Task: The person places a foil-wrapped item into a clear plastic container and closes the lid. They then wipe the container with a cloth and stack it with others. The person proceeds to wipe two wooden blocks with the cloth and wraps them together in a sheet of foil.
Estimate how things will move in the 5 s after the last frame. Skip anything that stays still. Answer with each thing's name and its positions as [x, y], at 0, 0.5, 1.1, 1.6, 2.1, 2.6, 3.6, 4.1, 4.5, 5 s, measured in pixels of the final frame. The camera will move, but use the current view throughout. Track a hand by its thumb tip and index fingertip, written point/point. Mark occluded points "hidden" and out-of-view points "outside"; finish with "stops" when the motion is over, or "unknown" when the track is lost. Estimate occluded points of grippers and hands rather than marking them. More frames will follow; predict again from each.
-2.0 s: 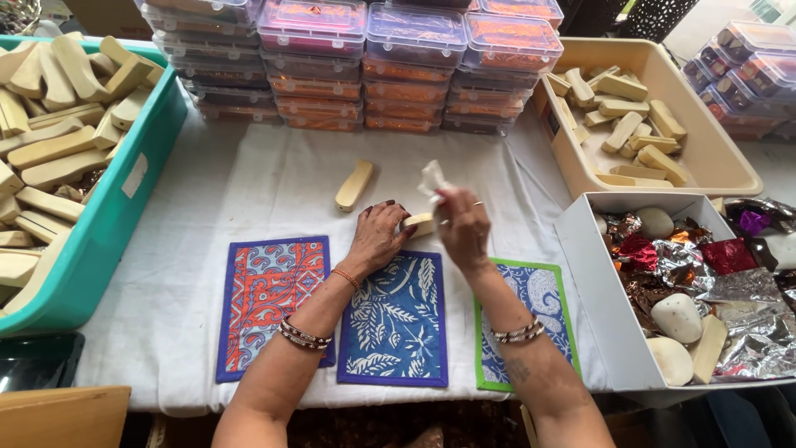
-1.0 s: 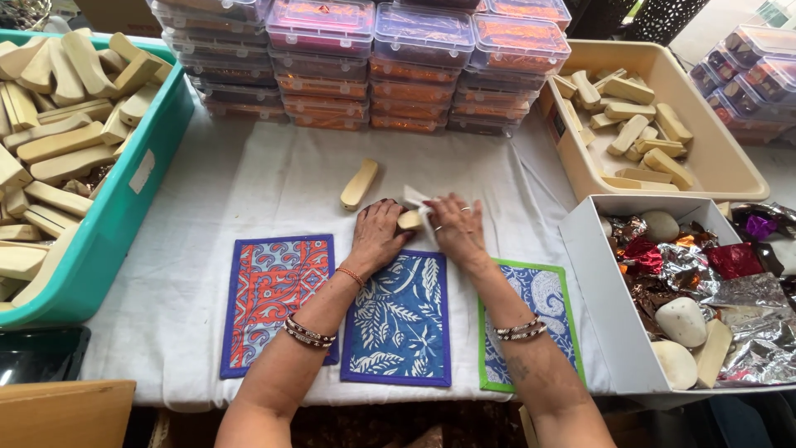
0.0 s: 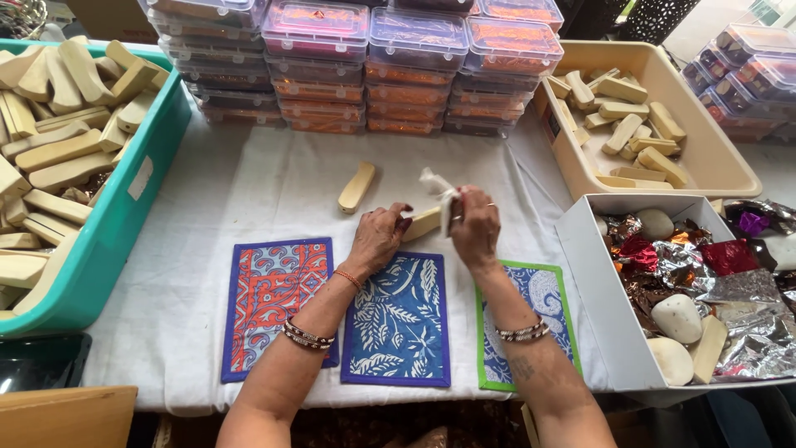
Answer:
white cloth: [440, 194] [448, 201] [450, 206] [427, 211] [412, 210] [456, 195] [413, 220] [437, 189] [438, 200] [421, 214]
left hand: [410, 221]/[409, 209] [416, 244]/[404, 220] [416, 246]/[407, 224] [413, 227]/[406, 225] [418, 240]/[406, 226] [417, 234]/[406, 226] [407, 235]/[404, 209] [415, 233]/[402, 201] [412, 235]/[399, 213] [406, 223]/[401, 219]
right hand: [459, 198]/[462, 194] [456, 205]/[460, 201] [458, 207]/[463, 206] [435, 211]/[439, 211] [432, 210]/[436, 205] [464, 201]/[467, 197] [421, 225]/[419, 205] [454, 207]/[452, 185] [444, 206]/[444, 194] [429, 214]/[429, 203]

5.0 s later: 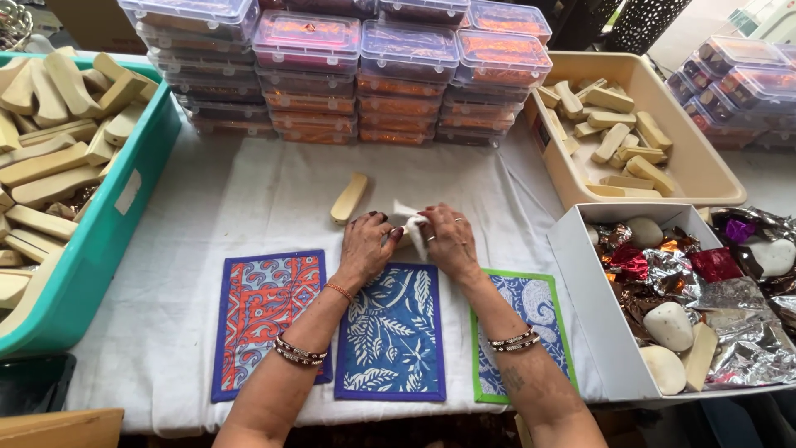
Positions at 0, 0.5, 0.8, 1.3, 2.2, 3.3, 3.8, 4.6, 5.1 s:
white cloth: [413, 225] [398, 231] [431, 215] [396, 233] [425, 217] [415, 209] [442, 208] [443, 209] [459, 196]
pale wooden block: [404, 238] [408, 234] [411, 231] [410, 232] [409, 232] [405, 235] [420, 231] stops
pale wooden block: [348, 198] [348, 198] [348, 198] [348, 198] [348, 198] [348, 198] [348, 198] [343, 196] [405, 201]
left hand: [398, 235]/[393, 230] [394, 240]/[391, 232] [399, 234]/[394, 227] [404, 252]/[395, 231] [404, 236]/[397, 232] [405, 240]/[396, 237] [405, 246]/[399, 219] [360, 214]/[345, 193] [392, 222]/[389, 199]
right hand: [421, 225]/[420, 214] [410, 232]/[409, 219] [437, 212]/[442, 211] [402, 239]/[406, 224] [430, 216]/[436, 216] [432, 216]/[436, 205] [448, 207]/[454, 208] [453, 212]/[457, 211] [462, 207]/[464, 209]

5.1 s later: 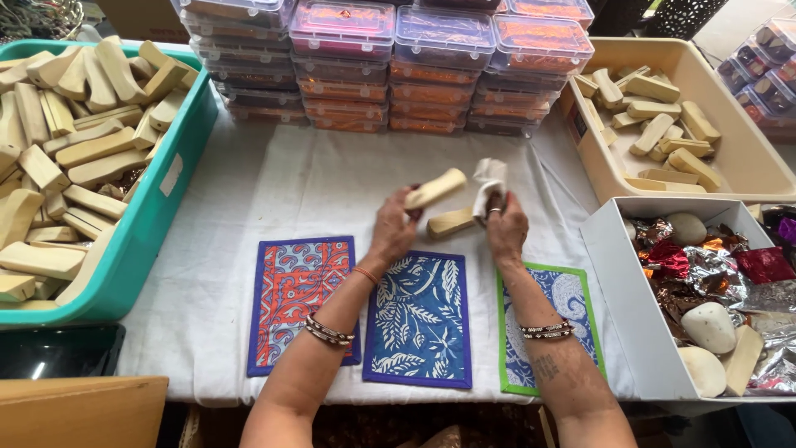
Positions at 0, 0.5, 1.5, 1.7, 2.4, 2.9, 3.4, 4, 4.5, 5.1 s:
white cloth: [489, 185] [441, 199] [487, 195] [475, 201] [439, 191] [452, 199] [410, 218] [464, 177] [456, 194] [433, 198]
pale wooden block: [451, 221] [453, 222] [456, 224] [453, 219] [441, 230] [447, 232] [473, 220] [447, 226] [447, 230] [437, 228]
pale wooden block: [435, 189] [440, 197] [451, 215] [437, 209] [437, 219] [443, 219] [469, 210] [446, 214] [444, 218] [434, 217]
left hand: [420, 210]/[418, 187] [436, 241]/[443, 217] [437, 236]/[438, 215] [429, 224]/[426, 208] [441, 242]/[430, 213] [439, 243]/[428, 214] [433, 240]/[425, 225] [440, 240]/[427, 212] stops
right hand: [492, 196]/[494, 198] [453, 203]/[457, 199] [499, 194]/[500, 191] [489, 203]/[488, 190] [469, 210]/[459, 196] [468, 202]/[469, 198] [427, 230]/[419, 209] [475, 195]/[475, 183] [470, 201]/[473, 197] [449, 208]/[450, 200]

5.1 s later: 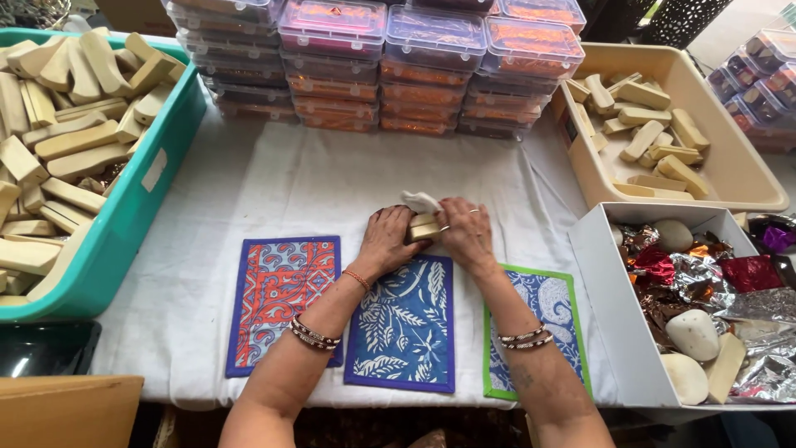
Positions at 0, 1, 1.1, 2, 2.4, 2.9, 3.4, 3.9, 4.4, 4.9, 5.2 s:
white cloth: [420, 202] [484, 188] [483, 187] [496, 211] stops
copper-brown foil sheet: hidden hidden hidden hidden hidden hidden hidden hidden hidden [677, 202] [599, 188]
left hand: [427, 245]/[414, 216] [426, 244]/[413, 212] [426, 241]/[411, 210] [422, 225]/[407, 190] [420, 227]/[415, 198] [419, 229]/[413, 203] [411, 213]/[405, 190] [411, 220]/[406, 199] stops
right hand: [438, 211]/[439, 204] [486, 201]/[493, 185] [482, 204]/[496, 178] [459, 202]/[452, 184] [436, 235]/[428, 202] [435, 236]/[430, 200] [431, 226]/[451, 185] [505, 201]/[508, 192] [648, 214]/[661, 214] [695, 196]/[699, 200] [604, 188]/[625, 175]

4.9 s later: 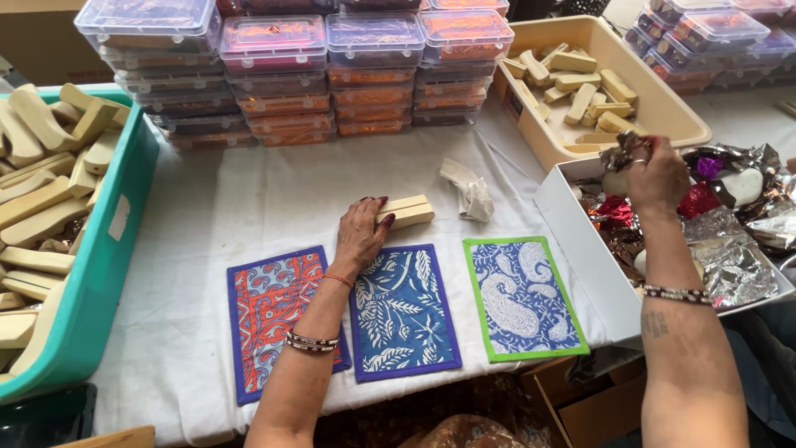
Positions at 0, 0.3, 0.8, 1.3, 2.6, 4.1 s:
white cloth: [468, 190] [468, 190] [468, 190] [491, 180] [500, 185] [500, 185]
copper-brown foil sheet: [626, 152] [556, 149] [405, 196] [408, 187] [412, 195] [412, 188]
left hand: [391, 217]/[383, 198] [396, 216]/[388, 197] [402, 213]/[394, 194] [403, 210]/[398, 200] [373, 196]/[368, 189] [351, 191]/[339, 192]
right hand: [640, 143]/[644, 146] [561, 148]/[576, 133] [425, 196]/[421, 179] [490, 178]/[507, 162] [452, 194]/[450, 190] [457, 184]/[455, 187]

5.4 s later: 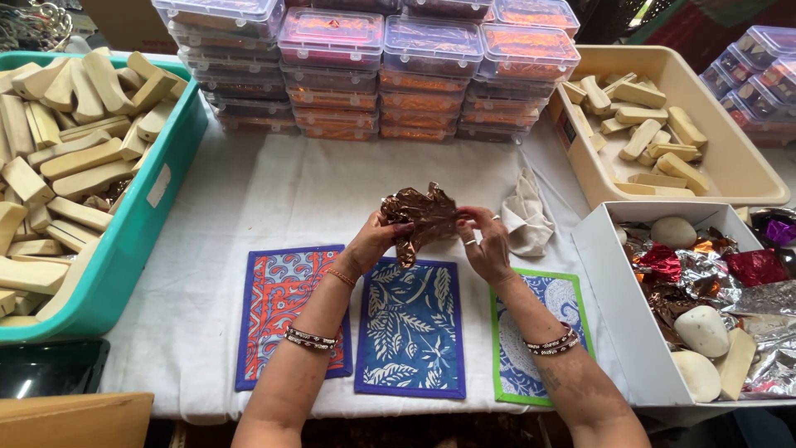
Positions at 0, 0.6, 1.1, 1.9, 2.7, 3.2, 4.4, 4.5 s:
copper-brown foil sheet: [420, 218] [424, 217] [424, 209] [433, 224] [430, 219] [442, 218] [422, 208] [420, 198]
left hand: [410, 224]/[418, 213] [392, 207]/[389, 194] [369, 187]/[372, 187] [383, 196]/[392, 198] [391, 196]/[392, 184] [385, 194]/[392, 193] [369, 191]/[374, 187] [358, 188]/[367, 186]
right hand: [460, 221]/[462, 210] [473, 210]/[475, 206] [485, 205]/[482, 204] [489, 199]/[486, 202] [479, 207]/[479, 192] [507, 195]/[504, 192] [479, 209]/[469, 208] [480, 209]/[475, 210]

